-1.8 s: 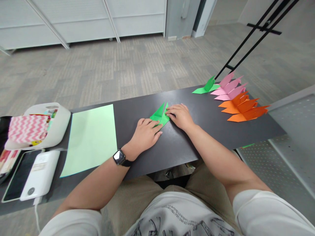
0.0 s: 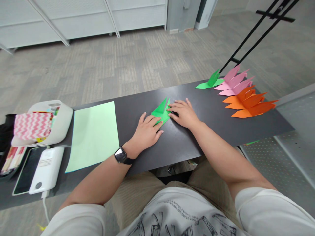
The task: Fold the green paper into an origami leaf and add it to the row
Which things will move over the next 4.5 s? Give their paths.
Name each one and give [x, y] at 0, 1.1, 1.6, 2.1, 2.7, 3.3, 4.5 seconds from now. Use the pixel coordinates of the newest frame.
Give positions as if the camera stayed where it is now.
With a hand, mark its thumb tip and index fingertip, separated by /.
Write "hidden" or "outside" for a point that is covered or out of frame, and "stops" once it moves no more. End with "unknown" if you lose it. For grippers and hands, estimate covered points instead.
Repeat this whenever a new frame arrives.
right hand: [169, 114]/[165, 112] [170, 114]/[165, 112] [168, 119]/[165, 112] [163, 123]/[166, 112] [160, 126]/[166, 111] [159, 126]/[165, 111] [166, 121]/[165, 112]

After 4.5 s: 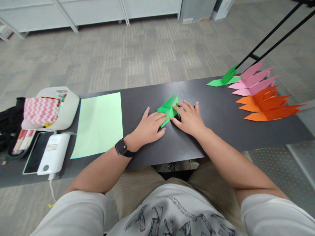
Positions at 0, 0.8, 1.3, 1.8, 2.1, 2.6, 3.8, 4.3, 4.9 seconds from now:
partly folded green origami paper: [168, 109] [169, 109] [169, 109] [171, 108] [172, 108] [172, 108] [167, 120] [166, 123] [167, 124]
left hand: [164, 128]/[170, 120] [161, 122]/[165, 121] [160, 124]/[164, 125] [161, 124]/[164, 120] [161, 125]/[163, 123] [162, 120]/[163, 114] [160, 116]/[164, 105] [159, 119]/[166, 110] [160, 119]/[164, 111]
right hand: [173, 118]/[172, 108] [177, 114]/[174, 111] [177, 114]/[175, 113] [179, 113]/[177, 111] [180, 113]/[177, 111] [180, 113]/[177, 111] [173, 122]/[168, 122] [172, 125]/[168, 126] [172, 121]/[165, 114]

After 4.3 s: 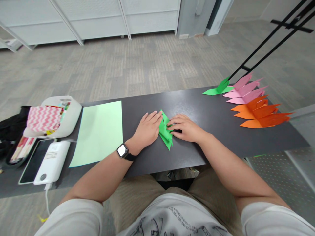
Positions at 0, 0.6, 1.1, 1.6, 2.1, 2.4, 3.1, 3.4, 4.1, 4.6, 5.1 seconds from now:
partly folded green origami paper: [165, 130] [166, 131] [166, 131] [166, 131] [166, 131] [166, 131] [166, 131] [170, 126] stops
left hand: [158, 126]/[165, 117] [159, 126]/[164, 118] [160, 127]/[164, 118] [162, 128]/[164, 120] [162, 129]/[164, 120] [161, 128]/[164, 119] [162, 126]/[163, 115] [162, 128]/[169, 125] [167, 139]/[171, 130] [171, 143]/[174, 137] [171, 142]/[175, 139]
right hand: [171, 132]/[167, 133] [170, 128]/[164, 122] [170, 128]/[162, 121] [171, 128]/[162, 121] [170, 128]/[163, 121] [170, 128]/[163, 123] [170, 128]/[161, 125] [175, 123]/[165, 120] stops

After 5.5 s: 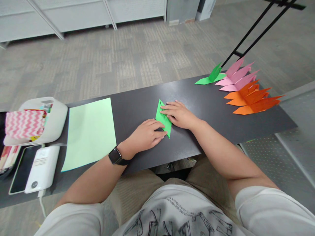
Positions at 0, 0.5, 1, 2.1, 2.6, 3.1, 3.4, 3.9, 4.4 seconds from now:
left hand: [163, 137]/[167, 135] [163, 138]/[167, 136] [164, 138]/[168, 135] [162, 132]/[165, 130] [162, 132]/[165, 130] [162, 135]/[167, 131] [162, 134]/[166, 131] [165, 138]/[167, 132] [165, 128]/[168, 124]
right hand: [168, 116]/[159, 113] [169, 116]/[159, 112] [169, 117]/[159, 111] [168, 116]/[160, 113] [167, 122]/[161, 111] [168, 124]/[162, 111] [168, 125]/[162, 111] [169, 125]/[162, 111] [170, 123]/[165, 112]

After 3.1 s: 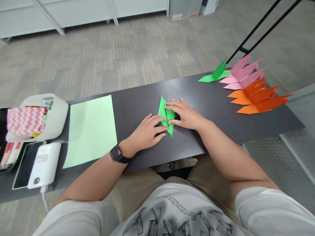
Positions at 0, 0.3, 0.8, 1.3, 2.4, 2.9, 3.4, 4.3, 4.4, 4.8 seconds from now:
left hand: [164, 134]/[168, 130] [164, 132]/[168, 130] [166, 137]/[169, 130] [166, 127]/[170, 122] [167, 130]/[171, 123] [168, 130]/[172, 124] [168, 131]/[172, 122] stops
right hand: [169, 123]/[164, 109] [170, 124]/[163, 109] [171, 124]/[164, 109] [172, 122]/[167, 110] [173, 128]/[166, 111] [174, 130]/[169, 112] [175, 131]/[169, 114] [176, 127]/[171, 115] [175, 128]/[171, 116] [175, 127]/[170, 118]

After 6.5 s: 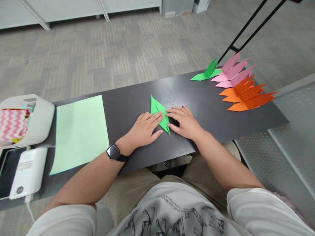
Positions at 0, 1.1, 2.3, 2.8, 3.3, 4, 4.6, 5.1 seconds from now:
left hand: [162, 131]/[165, 118] [161, 131]/[165, 116] [156, 122]/[160, 120] [159, 122]/[159, 118] [164, 129]/[159, 119] [164, 129]/[160, 117] [161, 139]/[165, 130] [163, 144]/[168, 133]
right hand: [169, 125]/[163, 116] [170, 129]/[163, 116] [169, 127]/[163, 118] [164, 117]/[160, 115] [164, 118]/[158, 116] stops

